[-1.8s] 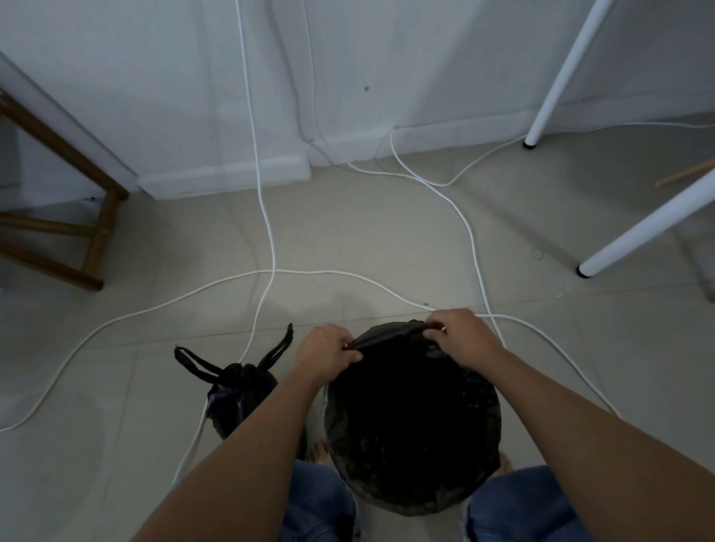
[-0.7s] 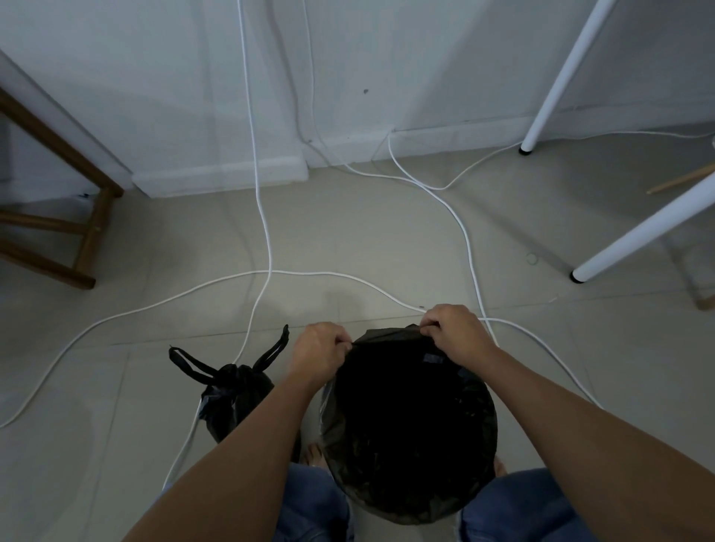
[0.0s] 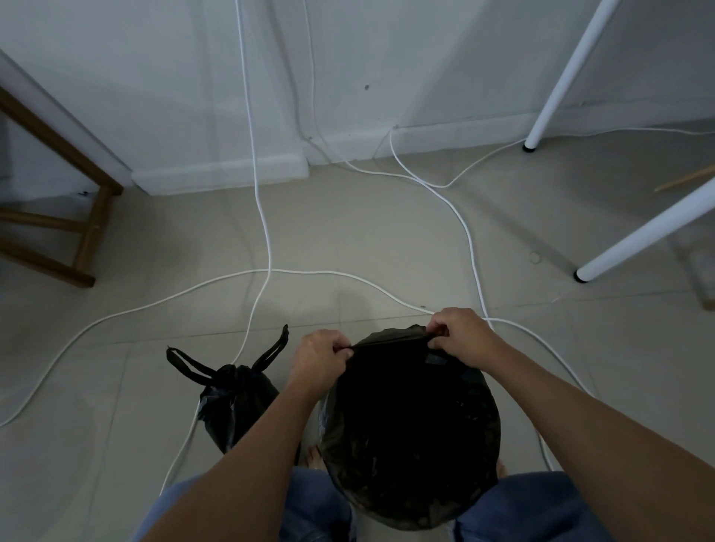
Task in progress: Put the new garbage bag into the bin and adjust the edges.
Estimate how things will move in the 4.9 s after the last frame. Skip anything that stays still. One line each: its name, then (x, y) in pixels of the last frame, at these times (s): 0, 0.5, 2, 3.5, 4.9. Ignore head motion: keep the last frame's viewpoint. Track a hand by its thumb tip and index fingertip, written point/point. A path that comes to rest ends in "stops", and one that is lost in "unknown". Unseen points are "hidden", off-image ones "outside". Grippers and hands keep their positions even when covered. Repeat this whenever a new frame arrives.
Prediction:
left hand: (347, 348)/(350, 348) (344, 347)/(350, 353) (345, 363)/(352, 361) (341, 367)/(329, 367) (332, 356)/(336, 353)
right hand: (427, 345)/(427, 334) (432, 334)/(433, 337) (436, 340)/(425, 341) (416, 350)/(419, 340) (452, 341)/(443, 334)

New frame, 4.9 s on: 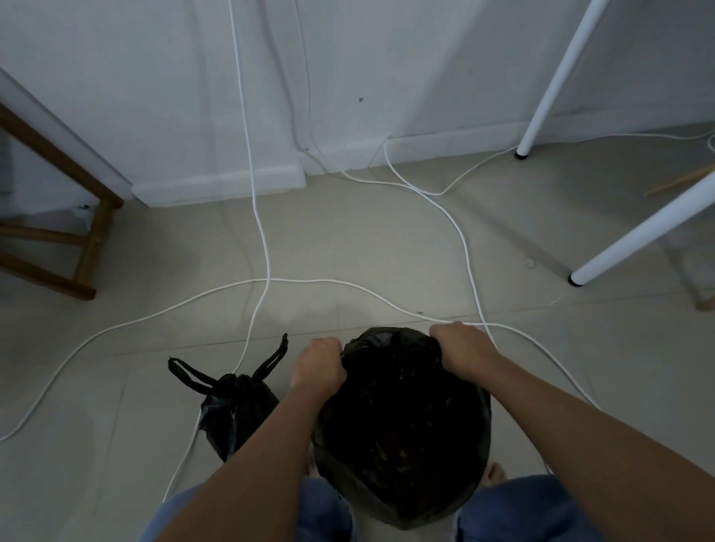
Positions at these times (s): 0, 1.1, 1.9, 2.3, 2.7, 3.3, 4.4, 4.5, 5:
left hand: (330, 363)/(334, 361) (347, 334)/(350, 335) (340, 345)/(347, 340) (346, 346)/(350, 346) (350, 347)/(340, 353) (357, 342)/(350, 335) (371, 326)/(368, 330) (369, 324)/(369, 325) (356, 326)/(361, 330)
right hand: (447, 347)/(439, 340) (428, 324)/(427, 328) (435, 325)/(425, 328) (411, 336)/(426, 337) (418, 334)/(424, 332) (425, 345)/(438, 326) (439, 337)/(441, 332) (441, 337)/(443, 335) (448, 332)/(447, 335)

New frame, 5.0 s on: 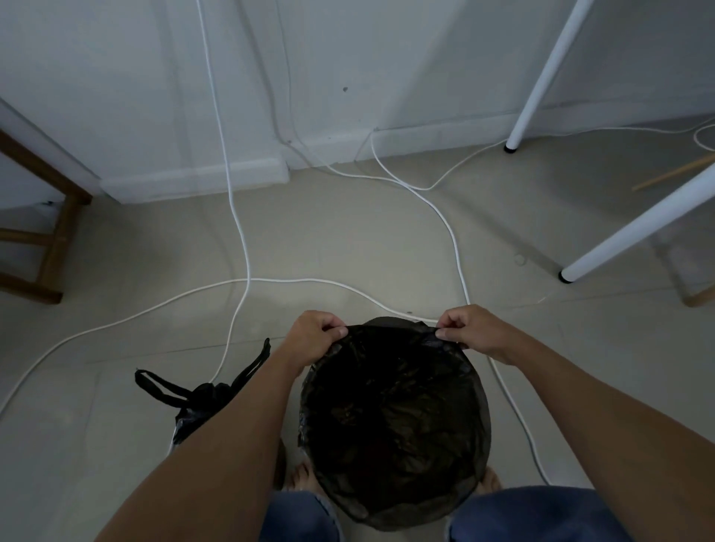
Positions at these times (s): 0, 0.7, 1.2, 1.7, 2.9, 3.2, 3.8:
left hand: (342, 331)/(347, 336) (347, 331)/(346, 328) (345, 326)/(347, 330) (336, 336)/(349, 336) (337, 345)/(340, 351) (341, 334)/(342, 342) (338, 355)/(332, 352)
right hand: (439, 337)/(438, 339) (413, 334)/(418, 326) (424, 328)/(422, 330) (429, 328)/(417, 332) (408, 342)/(410, 332) (410, 343)/(411, 332) (406, 336)/(408, 329)

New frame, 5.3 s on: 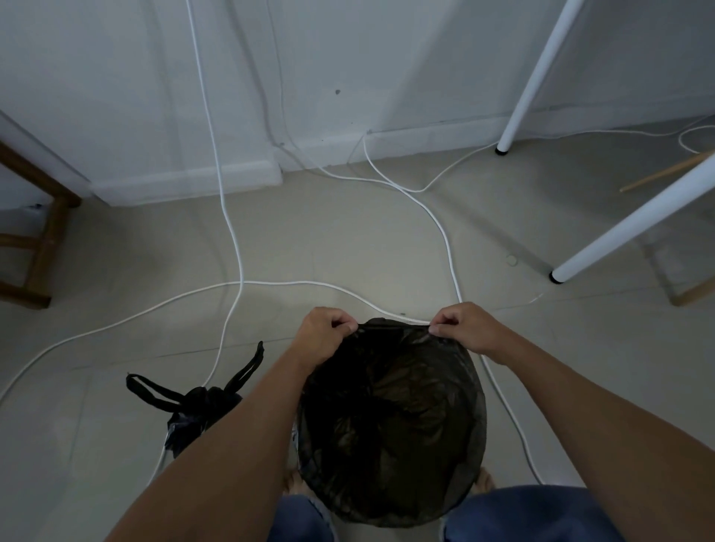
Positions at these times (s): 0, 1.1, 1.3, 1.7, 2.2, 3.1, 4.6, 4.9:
small round bin: (391, 429) (391, 431) (391, 430) (392, 430) (386, 441) (385, 429) (394, 410) (394, 410)
left hand: (353, 326)/(354, 329) (345, 336)/(356, 333) (342, 336)/(357, 335) (338, 335)/(358, 335) (354, 356)/(346, 349) (326, 346)/(326, 342) (342, 321)/(347, 317) (336, 330)/(348, 332)
right hand: (431, 332)/(430, 335) (432, 335)/(421, 333) (432, 335)/(421, 330) (437, 340)/(421, 337) (419, 362)/(421, 353) (431, 344)/(428, 339) (420, 314)/(413, 315) (414, 319)/(413, 325)

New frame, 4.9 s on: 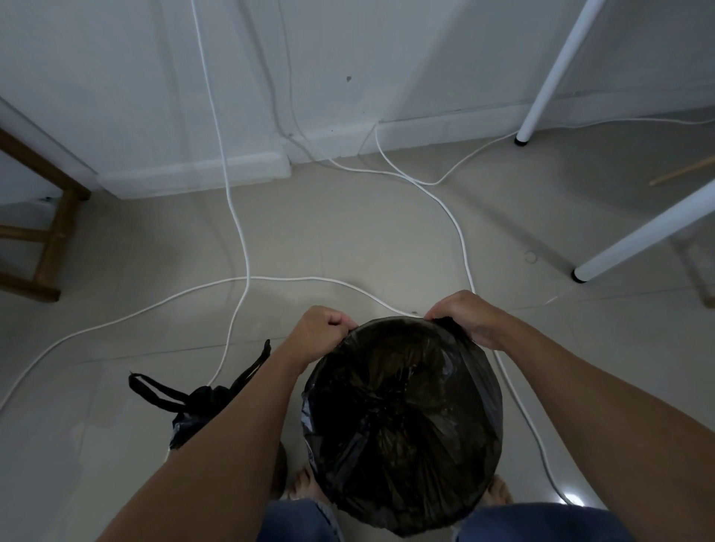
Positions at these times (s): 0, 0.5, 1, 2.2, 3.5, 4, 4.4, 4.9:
black garbage bag liner: (402, 425) (405, 425) (411, 412) (409, 412) (405, 404) (408, 405) (401, 402) (401, 401)
left hand: (346, 332)/(358, 334) (349, 346)/(336, 345) (354, 327)/(346, 314) (381, 305)/(382, 306) (368, 313)/(361, 313) (391, 334)/(386, 317) (398, 432)/(390, 360) (402, 433)/(388, 370)
right hand: (428, 321)/(427, 328) (418, 325)/(420, 310) (434, 311)/(447, 305) (453, 321)/(454, 326) (444, 327)/(446, 318) (422, 333)/(424, 321) (418, 432)/(410, 372) (418, 436)/(415, 380)

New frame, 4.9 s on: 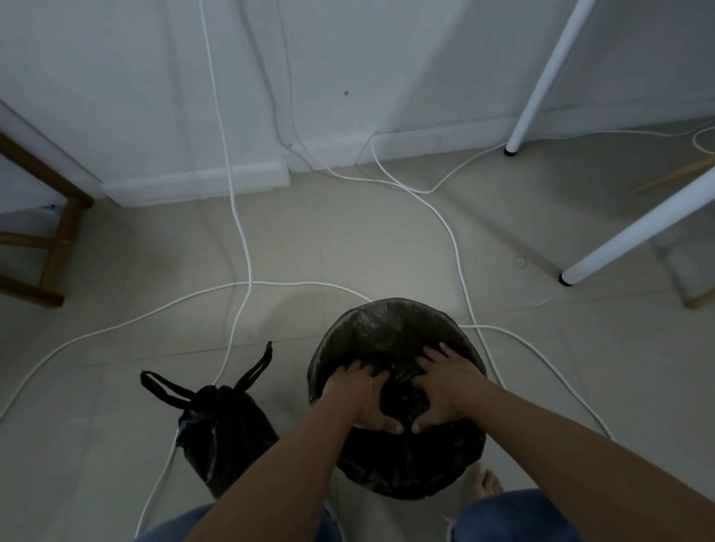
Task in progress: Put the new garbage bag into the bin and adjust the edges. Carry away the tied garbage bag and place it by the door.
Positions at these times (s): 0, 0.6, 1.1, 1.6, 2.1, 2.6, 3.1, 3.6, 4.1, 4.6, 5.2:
black garbage bag liner: (398, 398) (399, 378) (399, 378) (399, 378) (399, 378) (399, 378) (399, 378) hidden hidden hidden hidden
tied black garbage bag: (225, 436) (225, 436) (225, 436) (225, 436) (260, 462) (197, 409) hidden hidden hidden hidden hidden
left hand: (399, 427)/(385, 369) (248, 354)/(234, 343) (75, 498)/(49, 447) (160, 506)/(147, 450) (269, 421)/(262, 408) (96, 400)/(100, 420) unknown
right hand: (414, 429)/(411, 378) (438, 333)/(445, 308) (335, 431)/(351, 355) (245, 462)/(261, 466) (288, 473)/(303, 444) (195, 430)/(213, 433) unknown

